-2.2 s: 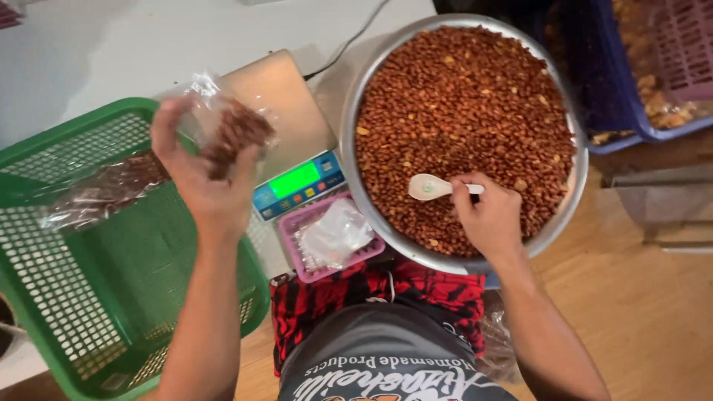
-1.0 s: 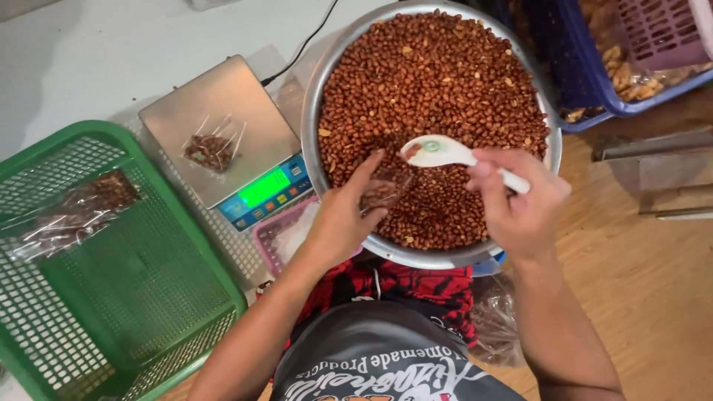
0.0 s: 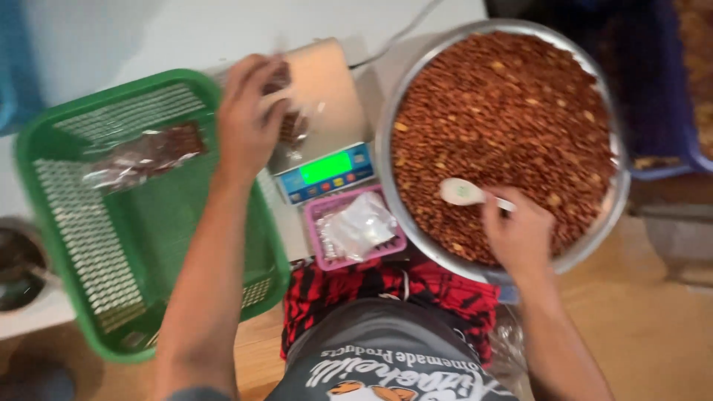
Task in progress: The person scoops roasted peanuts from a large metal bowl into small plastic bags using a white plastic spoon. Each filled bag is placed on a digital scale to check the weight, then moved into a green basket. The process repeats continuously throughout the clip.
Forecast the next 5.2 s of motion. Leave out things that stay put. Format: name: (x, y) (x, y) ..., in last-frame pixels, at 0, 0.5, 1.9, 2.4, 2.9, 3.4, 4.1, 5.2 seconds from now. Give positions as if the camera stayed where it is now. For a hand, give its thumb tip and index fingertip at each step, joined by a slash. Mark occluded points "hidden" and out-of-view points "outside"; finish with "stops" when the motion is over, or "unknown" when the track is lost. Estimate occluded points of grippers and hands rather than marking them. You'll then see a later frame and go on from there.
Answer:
white plastic spoon: (471, 194) (491, 201) (502, 201) (501, 208) (497, 201) (544, 210) (501, 202) (495, 198)
small clear peanut bag: (294, 127) (294, 127) (294, 127) (294, 127) (294, 127) (294, 127) (294, 127) (158, 132)
small clear peanut bag: (273, 78) (414, 182) (164, 148) (170, 148) stops
small clear peanut bag: hidden hidden hidden hidden (393, 197) (465, 204) (456, 209) (283, 121)
left hand: (294, 104)/(289, 73) (419, 199)/(387, 118) (203, 140)/(190, 134) (348, 227)/(345, 227) (392, 203)/(398, 197) (451, 195)/(466, 193) (460, 222)/(464, 185) (154, 136)/(162, 127)
right hand: (496, 198)/(495, 192) (518, 200)/(511, 199) (522, 205)/(520, 198) (514, 201)/(516, 201) (522, 200)/(513, 198) (574, 209)/(560, 206) (516, 228)/(505, 223) (519, 202)/(516, 195)

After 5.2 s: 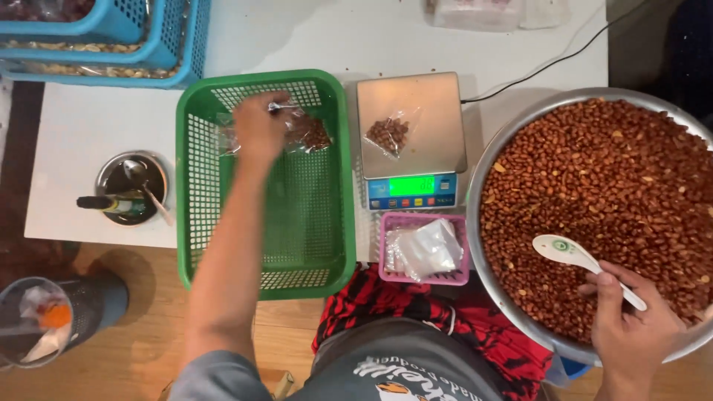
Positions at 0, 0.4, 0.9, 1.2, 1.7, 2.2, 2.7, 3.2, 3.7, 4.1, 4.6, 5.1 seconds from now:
white plastic spoon: (582, 260) (581, 261) (578, 260) (554, 264) (591, 267) (629, 279) (633, 275) (611, 263) (584, 263) (546, 247) (629, 263) (638, 263)
small clear peanut bag: (283, 114) (309, 130) (292, 127) stops
small clear peanut bag: (390, 134) (390, 134) (390, 134) (390, 134) (390, 134) (390, 134) (390, 134) (390, 134) (393, 112) (402, 110) (527, 237) (497, 221)
small clear peanut bag: hidden hidden hidden (410, 224) (516, 234) (520, 234) (528, 239) (538, 251) (394, 131) stops
left hand: (278, 116)/(286, 110) (324, 138)/(295, 114) (425, 252)/(411, 241) (420, 238)/(417, 238) (486, 226)/(508, 207) (517, 221)/(525, 213) (526, 234)/(523, 227) (542, 263)/(553, 233) (407, 104)/(385, 114) (409, 119)/(404, 83) (513, 260)/(536, 190) (490, 217)/(494, 218)
right hand: (609, 270)/(606, 263) (606, 269)/(605, 262) (606, 265)/(604, 260) (565, 265)/(566, 267) (622, 275)/(610, 269) (668, 287)/(651, 279) (675, 281)/(658, 275) (608, 300)/(598, 284) (615, 273)/(611, 265) (566, 252)/(561, 251) (648, 272)/(636, 266) (657, 297)/(654, 289)

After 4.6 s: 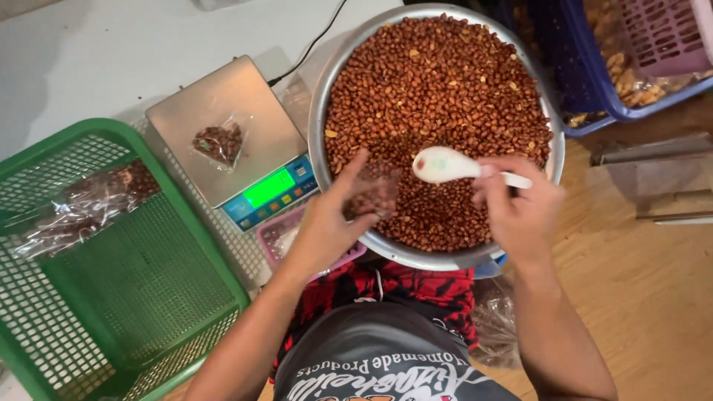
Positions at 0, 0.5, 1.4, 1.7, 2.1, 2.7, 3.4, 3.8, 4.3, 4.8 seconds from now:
white plastic spoon: (463, 168) (466, 167) (448, 172) (444, 174) (437, 195) (445, 182) (435, 186) (469, 175) (435, 184) (434, 179)
small clear peanut bag: (372, 193) (327, 197) (76, 274) (65, 272) stops
small clear peanut bag: (221, 141) (221, 141) (221, 141) (221, 141) (221, 141) (221, 141) (221, 141) (221, 141) (116, 133) (91, 265)
small clear peanut bag: hidden hidden hidden hidden (292, 230) (363, 202) (408, 190) (270, 152) (215, 140) (215, 140)
left hand: (374, 218)/(355, 145) (323, 196)/(329, 194) (75, 270)/(74, 265) (255, 238)/(251, 222) (299, 238)/(297, 239) (350, 203)/(357, 204) (412, 197)/(411, 173) (284, 138)/(287, 133) (120, 130)/(120, 125) (84, 272)/(54, 249)
right hand: (479, 169)/(470, 168) (490, 189)/(486, 184) (468, 175)/(470, 169) (471, 174)/(468, 169) (450, 189)/(455, 191) (469, 176)/(459, 174) (456, 191)/(447, 190) (494, 188)/(495, 180) (459, 185)/(454, 180) (451, 170)/(451, 172)

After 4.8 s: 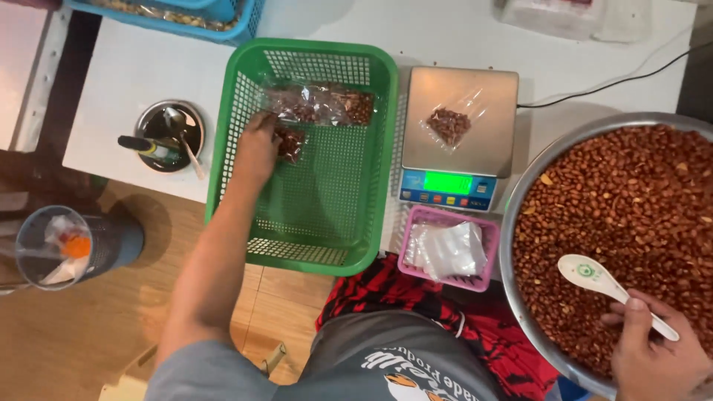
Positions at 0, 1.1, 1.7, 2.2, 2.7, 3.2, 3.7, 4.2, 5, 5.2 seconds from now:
white plastic spoon: (610, 286) (596, 282) (678, 319) (688, 308) (617, 292) (582, 261) (676, 290) (668, 287) (636, 284) (633, 288)
small clear peanut bag: (450, 124) (450, 124) (450, 124) (450, 124) (454, 97) (489, 128) (561, 258) (478, 204) (297, 132) (305, 140)
small clear peanut bag: hidden (528, 237) (587, 265) (587, 271) (457, 119) (452, 118) stops
left hand: (277, 143)/(276, 114) (509, 241)/(521, 222) (584, 259)/(576, 249) (585, 287)/(596, 272) (472, 96)/(448, 108) (500, 145)/(492, 80) (549, 284)/(595, 221) (473, 200)/(481, 200) (306, 137)/(283, 113) (403, 182)/(388, 173)
right hand: (642, 293)/(635, 293) (623, 293)/(614, 286) outside/(704, 324) (674, 357)/(667, 336) (649, 306)/(644, 299) (606, 272)/(601, 271) (699, 306)/(684, 300) (689, 315)/(683, 313) (664, 301)/(660, 295) (668, 307)/(664, 302)

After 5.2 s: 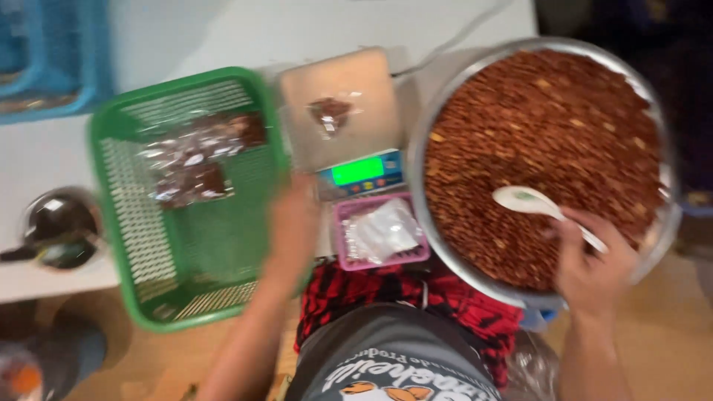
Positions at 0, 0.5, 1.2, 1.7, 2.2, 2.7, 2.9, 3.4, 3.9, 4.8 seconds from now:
white plastic spoon: (544, 208) (521, 224) (535, 225) (565, 232) (563, 222) (558, 219) (531, 222) (504, 208) (500, 206) (557, 204)
small clear peanut bag: (331, 113) (331, 113) (331, 113) (331, 113) (331, 113) (333, 84) (326, 79) (339, 150) (419, 190) (422, 199)
small clear peanut bag: hidden (357, 210) (440, 191) (473, 206) (500, 219) (342, 111) (326, 113) stops
left hand: (315, 188)/(297, 185) (367, 218)/(360, 220) (429, 200)/(432, 209) (473, 191)/(471, 186) (508, 236)/(515, 201) (351, 78)/(346, 100) (346, 88)/(337, 87) (353, 161)/(296, 91) (427, 215)/(422, 144) (415, 200)/(425, 194)
right hand: (575, 214)/(571, 211) (531, 229)/(534, 232) (560, 227)/(552, 222) (597, 230)/(583, 227) (572, 258)/(557, 242) (584, 233)/(581, 225) (560, 224)/(557, 217) (529, 208)/(520, 210) (520, 205)/(511, 209) (579, 237)/(576, 231)

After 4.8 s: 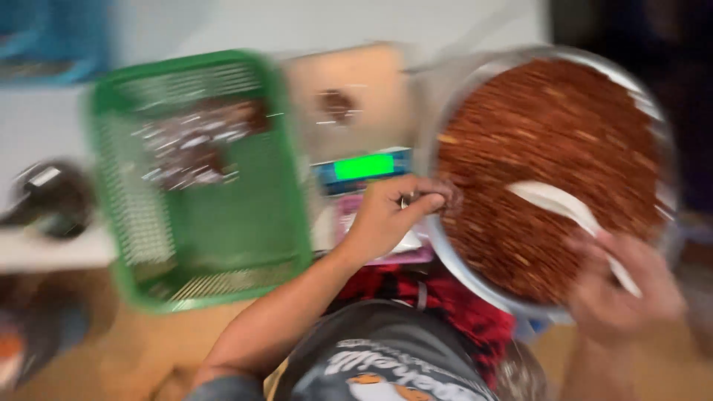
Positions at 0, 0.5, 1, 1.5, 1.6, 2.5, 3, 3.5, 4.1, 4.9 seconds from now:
white plastic spoon: (573, 212) (536, 214) (577, 231) (525, 251) (517, 239) (565, 239) (604, 231) (560, 232) (546, 224) (519, 228)
small clear peanut bag: (438, 197) (216, 163) (232, 159) stops
small clear peanut bag: (338, 106) (338, 106) (338, 106) (338, 106) (338, 106) (338, 106) (338, 106) (316, 63) (237, 156) (265, 158)
small clear peanut bag: hidden hidden hidden (359, 197) (361, 180) (508, 231) (473, 196) (346, 102) stops
left hand: (431, 197)/(440, 192) (209, 163)/(201, 151) (372, 212)/(361, 204) (365, 204)/(354, 211) (362, 202)/(341, 211) (503, 219)/(495, 209) (468, 186)/(475, 189) (345, 73)/(337, 59) (237, 160)/(226, 155) (369, 224)/(365, 229)
right hand: (592, 246)/(590, 240) (560, 224)/(557, 221) (611, 238)/(609, 235) (514, 249)/(511, 250) (523, 245)/(516, 241) (603, 244)/(591, 238) (621, 262)/(620, 259) (585, 249)/(584, 242) (574, 232)/(570, 226) (511, 228)/(508, 231)

